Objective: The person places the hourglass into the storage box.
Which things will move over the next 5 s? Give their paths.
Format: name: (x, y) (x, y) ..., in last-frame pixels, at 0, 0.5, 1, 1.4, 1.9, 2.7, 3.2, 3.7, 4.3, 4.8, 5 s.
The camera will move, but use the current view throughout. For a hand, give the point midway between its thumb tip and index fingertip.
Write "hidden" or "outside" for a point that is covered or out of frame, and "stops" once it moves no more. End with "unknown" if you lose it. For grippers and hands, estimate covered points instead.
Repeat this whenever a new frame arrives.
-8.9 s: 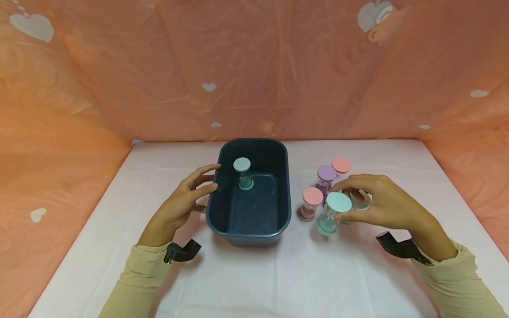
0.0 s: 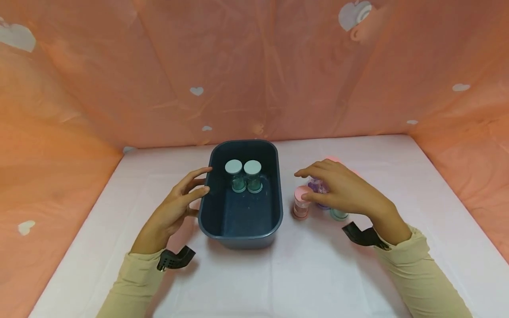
right hand: (296, 188) (304, 191) (304, 194) (302, 197) stops

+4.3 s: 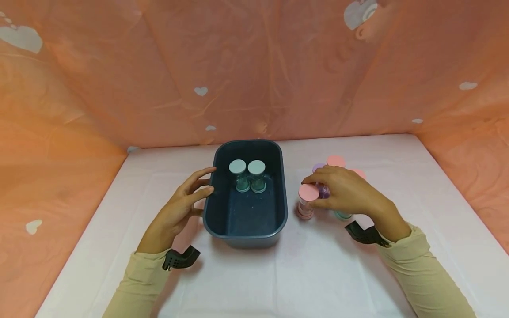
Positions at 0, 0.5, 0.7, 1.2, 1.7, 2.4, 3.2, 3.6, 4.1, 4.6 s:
pink hourglass: (307, 201) (309, 200) (309, 200) (311, 195) (311, 193) (314, 192) (316, 185) (317, 182) (314, 179) (314, 174)
right hand: (303, 198) (302, 198) (304, 197) (306, 189) (307, 187) (308, 185) (313, 179) (315, 176) (317, 172) (320, 167)

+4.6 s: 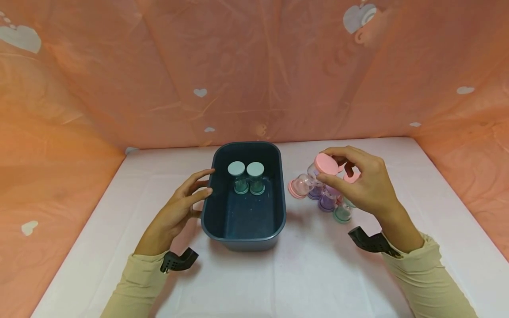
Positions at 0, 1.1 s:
pink hourglass: (313, 176) (302, 178)

